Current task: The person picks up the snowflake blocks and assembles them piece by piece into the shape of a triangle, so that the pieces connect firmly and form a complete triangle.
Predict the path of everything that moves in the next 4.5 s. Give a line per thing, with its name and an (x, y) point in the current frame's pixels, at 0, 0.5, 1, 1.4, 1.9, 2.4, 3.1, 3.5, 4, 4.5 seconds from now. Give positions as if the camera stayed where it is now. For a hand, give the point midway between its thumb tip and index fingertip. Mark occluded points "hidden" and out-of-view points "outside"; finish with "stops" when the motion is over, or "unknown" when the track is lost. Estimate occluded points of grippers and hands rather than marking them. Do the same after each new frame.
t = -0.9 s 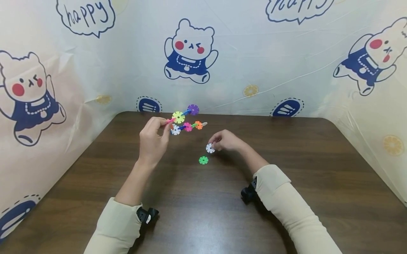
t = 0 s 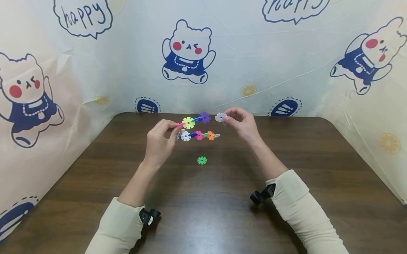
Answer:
multicolored snowflake block assembly: (196, 128) (200, 131) (201, 133) (203, 135) (202, 133) (185, 122) (167, 115) (165, 115) (168, 117) (176, 120)
white snowflake block: (220, 117) (220, 119) (217, 121) (218, 122) (218, 120) (198, 104) (176, 93) (172, 91) (177, 94) (188, 100)
green snowflake block: (202, 160) (202, 160) (202, 160) (202, 160) (202, 160) (202, 160) (201, 161) (201, 160) (204, 161) (211, 149)
left hand: (174, 128) (177, 129) (176, 129) (177, 130) (177, 130) (161, 122) (142, 116) (140, 115) (143, 117) (153, 120)
right hand: (218, 117) (217, 117) (216, 120) (217, 120) (216, 120) (206, 136) (195, 158) (194, 161) (199, 158) (206, 147)

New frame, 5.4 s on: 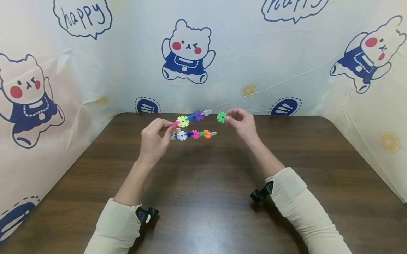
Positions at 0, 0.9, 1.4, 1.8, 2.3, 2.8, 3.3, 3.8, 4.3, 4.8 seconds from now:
multicolored snowflake block assembly: (191, 127) (195, 128) (196, 128) (196, 130) (199, 135) (206, 138) (207, 140) (202, 131) (204, 133) (204, 134)
white snowflake block: (207, 113) (211, 116) (211, 116) (211, 118) (212, 119) hidden hidden hidden (188, 110) (195, 118)
green snowflake block: (222, 117) (220, 114) (219, 114) (218, 116) (219, 117) (217, 118) (209, 115) (192, 100) (189, 100) (198, 109)
left hand: (168, 127) (171, 129) (171, 129) (172, 131) (182, 116) (208, 122) (199, 118) (182, 104) (178, 103) (188, 111)
right hand: (220, 116) (217, 113) (216, 114) (216, 115) (217, 115) (214, 116) (221, 115) (229, 126) (227, 119) (221, 111)

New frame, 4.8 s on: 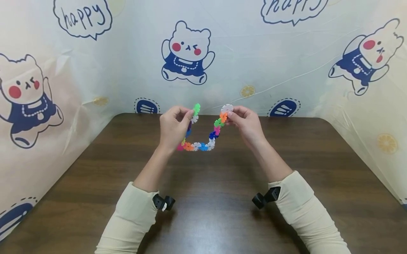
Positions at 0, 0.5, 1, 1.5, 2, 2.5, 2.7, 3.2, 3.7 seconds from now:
multicolored snowflake block assembly: (203, 135) (205, 140) (207, 141) (206, 142) (206, 141) (203, 134) (204, 133) (214, 126) (222, 138)
white snowflake block: (195, 119) (206, 129) (207, 131) (206, 132) (206, 128) (198, 122) (197, 121) (209, 112) (217, 124)
green snowflake block: (197, 109) (210, 121) (212, 123) (211, 124) (210, 120) (199, 112) (199, 111) (214, 104) (220, 118)
left hand: (187, 112) (199, 124) (201, 126) (201, 126) (200, 122) (191, 115) (190, 114) (190, 123) (202, 134)
right hand: (220, 112) (215, 115) (213, 118) (214, 115) (211, 113) (214, 131) (214, 134) (225, 128) (229, 136)

